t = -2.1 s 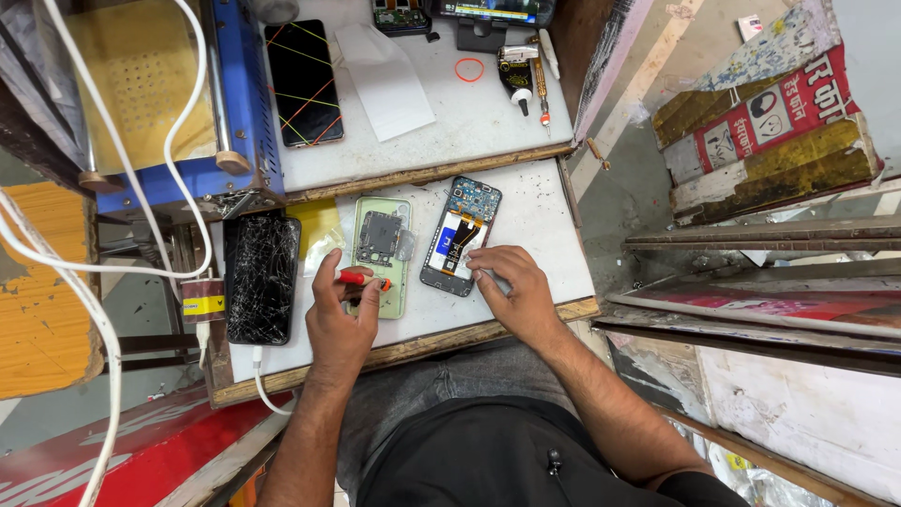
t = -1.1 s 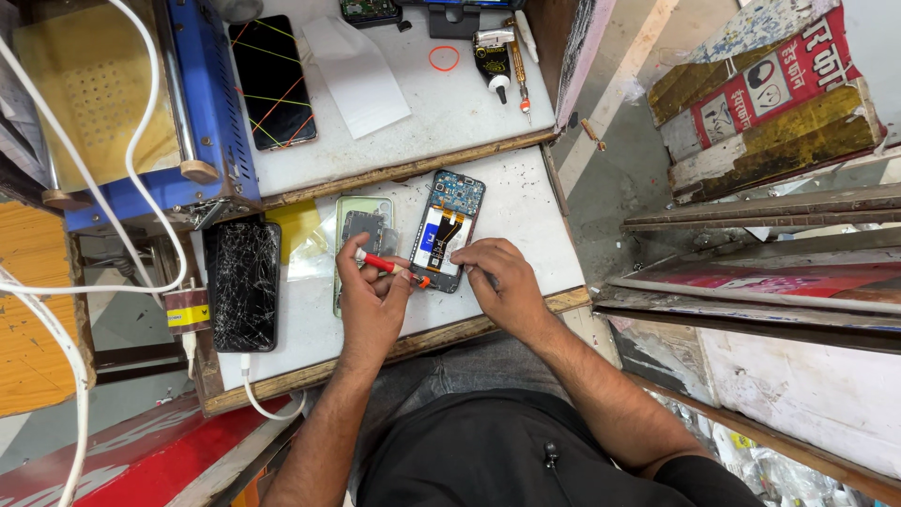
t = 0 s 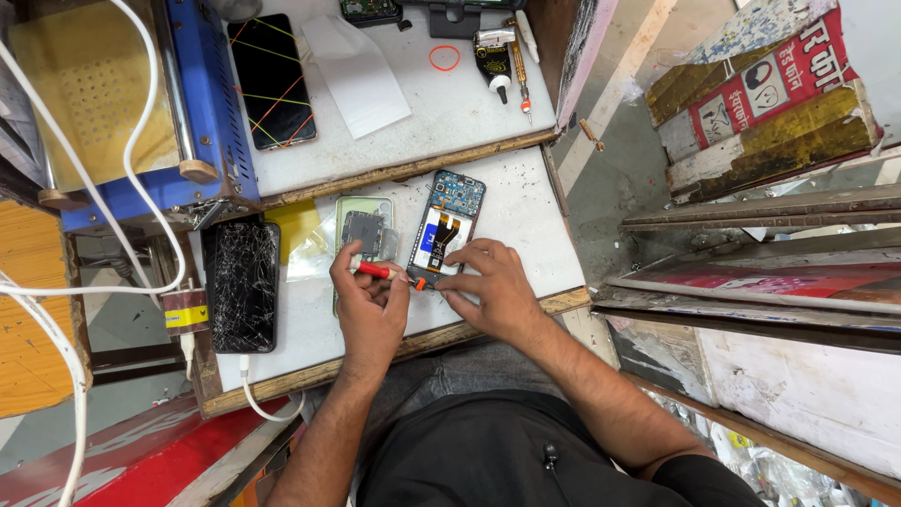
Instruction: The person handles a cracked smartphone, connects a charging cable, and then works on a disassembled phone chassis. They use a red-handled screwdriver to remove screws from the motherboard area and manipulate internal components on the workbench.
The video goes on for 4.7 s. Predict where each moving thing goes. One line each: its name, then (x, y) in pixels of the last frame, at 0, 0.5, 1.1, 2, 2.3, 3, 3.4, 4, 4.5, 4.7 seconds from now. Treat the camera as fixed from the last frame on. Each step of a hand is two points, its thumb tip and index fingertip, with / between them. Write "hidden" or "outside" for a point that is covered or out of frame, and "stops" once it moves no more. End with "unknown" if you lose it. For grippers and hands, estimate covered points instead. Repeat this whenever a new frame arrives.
red-handled screwdriver: (384, 272) (393, 275) (410, 276) (440, 277) hidden hidden hidden hidden hidden hidden
left hand: (401, 276)/(360, 243) (410, 280)/(372, 247) (437, 290)/(433, 267) (441, 290)/(464, 268) (434, 294)/(457, 266) (440, 288)/(465, 263) (447, 282)/(465, 258) (437, 294)/(467, 268) (448, 305)/(468, 283) (444, 298)/(466, 277)
right hand: (447, 296)/(441, 287) (447, 296)/(442, 285) (448, 294)/(443, 280) (450, 291)/(446, 271) (456, 272)/(454, 258) (460, 269)/(459, 256) (460, 272)/(458, 258) (463, 278)/(456, 259) (463, 289)/(454, 259) (461, 291)/(444, 248)

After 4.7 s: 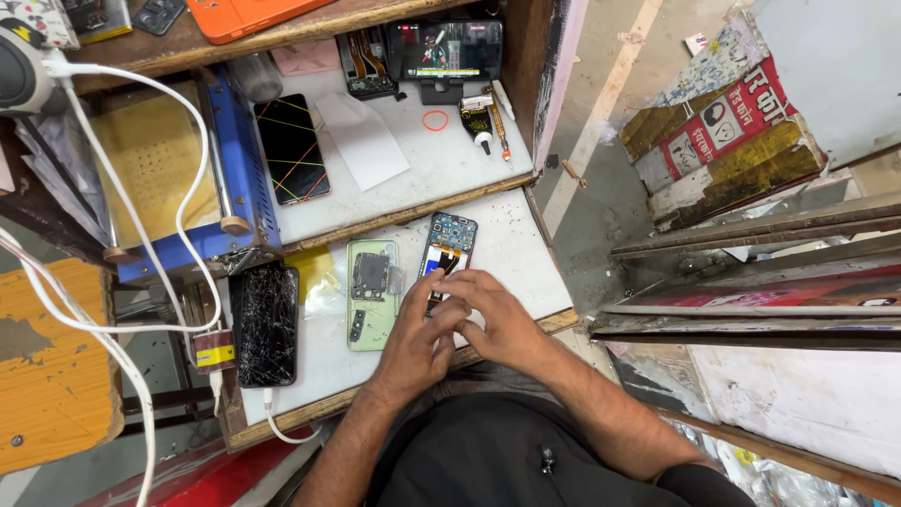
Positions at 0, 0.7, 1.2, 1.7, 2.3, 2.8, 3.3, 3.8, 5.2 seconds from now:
red-handled screwdriver: hidden hidden hidden (406, 286) (423, 306) (414, 327) (411, 312) (411, 311) (417, 315)
disassembled phone chassis: (442, 268) (442, 268) (442, 268) (442, 268) (449, 294) (445, 311) (435, 314) (436, 313) (443, 317)
left hand: (444, 331)/(463, 309) (441, 339)/(450, 314) (438, 336)/(453, 315) (412, 297)/(401, 261) (450, 309)/(450, 305) (439, 327)/(443, 314) (438, 310)/(432, 307) stops
right hand: (459, 323)/(441, 284) (446, 329)/(433, 298) (452, 331)/(440, 313) (458, 339)/(453, 325) (490, 296)/(493, 263) (457, 324)/(460, 288) (448, 326)/(449, 293) (448, 327)/(448, 296) (462, 312)/(453, 299)

